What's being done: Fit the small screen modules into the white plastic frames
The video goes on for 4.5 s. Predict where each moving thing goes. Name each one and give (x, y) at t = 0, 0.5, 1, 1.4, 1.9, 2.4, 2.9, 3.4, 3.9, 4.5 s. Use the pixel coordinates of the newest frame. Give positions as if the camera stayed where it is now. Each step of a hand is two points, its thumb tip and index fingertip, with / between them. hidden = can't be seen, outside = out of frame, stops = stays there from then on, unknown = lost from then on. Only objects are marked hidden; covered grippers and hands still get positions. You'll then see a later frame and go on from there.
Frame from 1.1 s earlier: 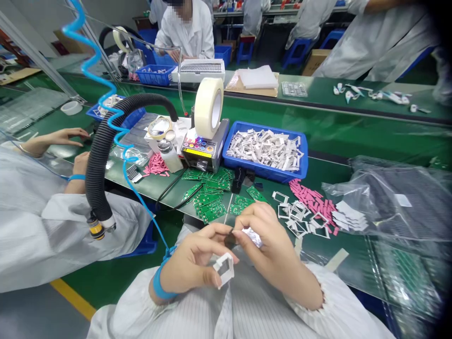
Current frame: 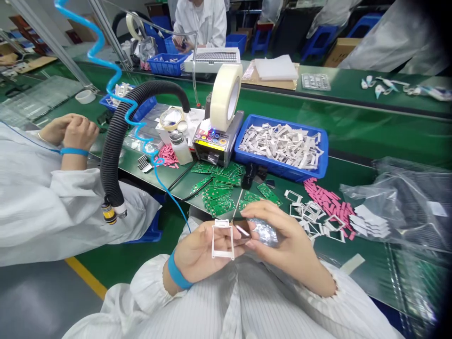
white plastic frame: (222, 240) (228, 232) (232, 242) (238, 244) (234, 226) (235, 231) (226, 228) (222, 226) (224, 226) (228, 250)
small dark screen module: (241, 232) (236, 230) (236, 243) (241, 246) (235, 227) (236, 232) (227, 229) (222, 227) (224, 227) (227, 251)
left hand: (214, 223)/(239, 236) (223, 235)/(236, 220) (222, 242)/(245, 242) (231, 246)/(249, 238) (225, 224)/(238, 214) (228, 230)/(240, 220) (217, 222)/(230, 218) (213, 220)/(226, 216) (215, 221)/(228, 217) (220, 259)/(243, 245)
right hand: (243, 235)/(241, 217) (245, 240)/(245, 224) (243, 249)/(243, 236) (248, 249)/(247, 238) (257, 257)/(262, 200) (292, 191)/(287, 182) (369, 211)/(374, 215) (353, 211)/(355, 208) (360, 206)/(357, 217) (241, 222)/(232, 206)

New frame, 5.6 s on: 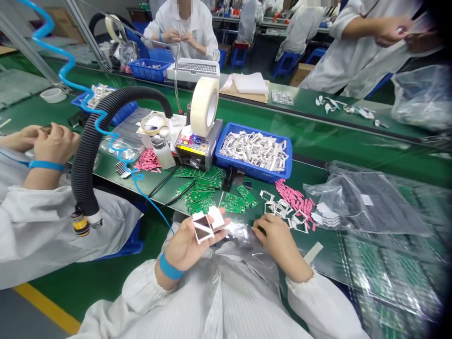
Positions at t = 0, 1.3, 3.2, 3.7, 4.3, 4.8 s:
white plastic frame: (203, 228) (216, 220) (203, 224) (202, 219) (170, 226) (106, 231)
small dark screen module: (203, 228) hidden hidden hidden hidden (106, 231)
white backlight plate: (216, 218) (217, 218) (204, 223) (202, 218) hidden hidden
pink connector strip: hidden hidden (206, 236) (208, 225) hidden hidden
left hand: (192, 220)/(211, 220) (215, 216)/(223, 216) (199, 220)/(214, 218) (193, 223)/(203, 209) (162, 230)/(165, 223) (95, 234)/(100, 224)
right hand: (252, 225)/(252, 230) (222, 224)/(220, 210) (210, 226)/(210, 232) unknown

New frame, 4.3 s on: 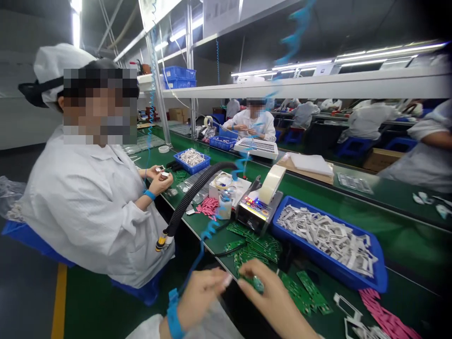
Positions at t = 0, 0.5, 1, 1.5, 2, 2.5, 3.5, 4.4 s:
white plastic frame: (227, 281) (159, 257) (212, 265) (253, 279) (252, 292) (245, 297) (269, 306) hidden
small dark screen module: hidden (159, 257) (212, 264) (254, 279) (254, 292) hidden hidden hidden
green circuit board: hidden hidden hidden hidden hidden hidden (265, 284) (258, 275)
pink connector strip: hidden hidden hidden hidden hidden (247, 307) (271, 309) hidden
left hand: (219, 281)/(223, 275) (154, 256)/(157, 248) (206, 262)/(210, 255) (248, 272)/(251, 267) (253, 290)/(256, 294) (242, 289)/(249, 286) (265, 289)/(268, 287) (260, 284)/(261, 271)
right hand: (243, 277)/(245, 277) (257, 227)/(254, 228) (239, 263)/(244, 270) (263, 274)/(264, 285) (255, 296)/(250, 277) (266, 307)/(265, 295) (281, 281)/(283, 288) (264, 285)/(267, 287)

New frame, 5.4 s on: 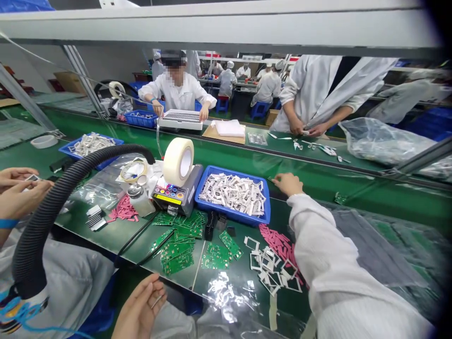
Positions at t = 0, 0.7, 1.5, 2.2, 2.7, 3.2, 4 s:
white plastic frame: hidden (228, 253) (221, 268) (216, 282) (202, 334) (123, 308) hidden
left hand: (155, 283)/(157, 275) (183, 289)/(191, 267) (212, 261)/(213, 255) (216, 294)/(219, 273) (197, 304)/(214, 334) (118, 294)/(128, 302) unknown
right hand: (271, 179)/(274, 178) (234, 248)/(235, 261) (221, 247)/(217, 247) (221, 282)/(220, 288) (220, 252)/(217, 245) (228, 236)/(228, 227) outside

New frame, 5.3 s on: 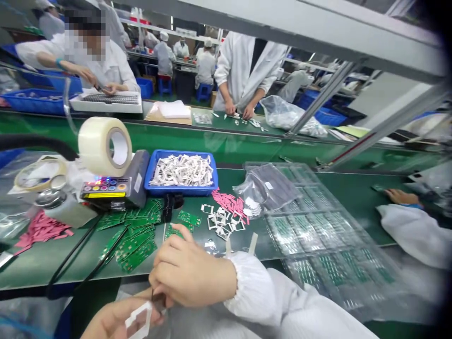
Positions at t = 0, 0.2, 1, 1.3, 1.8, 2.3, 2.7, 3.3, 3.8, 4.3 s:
white plastic frame: hidden (128, 309) (111, 316) outside outside outside (103, 295) (116, 312) (144, 310) (147, 322)
small dark screen module: (158, 298) (152, 290) (143, 287) (121, 310) (117, 314) (129, 302) (122, 273) (136, 292) (149, 300) (149, 318)
right hand: (150, 285)/(155, 282) (165, 293)/(166, 296) (136, 300)/(133, 281) (132, 336)/(129, 289) (138, 291)/(137, 292) (145, 273)/(143, 283) (180, 256)/(185, 265) (144, 285)/(134, 280) (161, 302)/(138, 295) (155, 319)/(137, 320)

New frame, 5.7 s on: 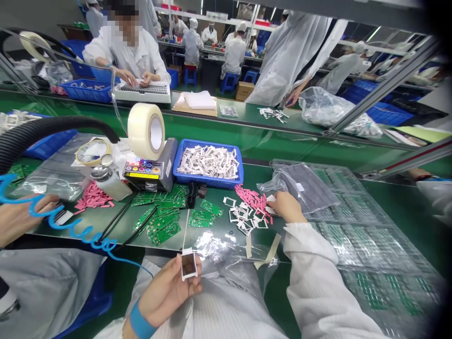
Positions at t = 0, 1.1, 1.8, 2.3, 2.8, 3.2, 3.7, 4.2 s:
white plastic frame: (189, 265) (167, 272) (158, 270) (176, 255) (176, 249) (190, 248) (188, 249) (178, 256)
small dark screen module: (189, 265) (167, 272) (158, 270) (176, 255) hidden hidden hidden hidden
white backlight plate: (271, 200) (198, 250) (178, 255) (201, 228) (178, 247) (190, 246) (188, 247) (178, 254)
pink connector strip: hidden hidden hidden hidden hidden hidden (244, 185) (214, 226)
left hand: (183, 253)/(198, 262) (153, 273)/(179, 264) (143, 263)/(170, 263) (164, 260)/(183, 241) (174, 255)/(186, 238) (182, 240)/(197, 239) (179, 243)/(193, 237) (167, 253)/(185, 240)
right hand: (268, 197)/(272, 196) (179, 244)/(168, 242) (200, 242)/(193, 233) (204, 228)/(193, 221) (180, 252)/(173, 252) (240, 192)/(239, 192) (240, 182)/(242, 181) (219, 225)/(215, 227)

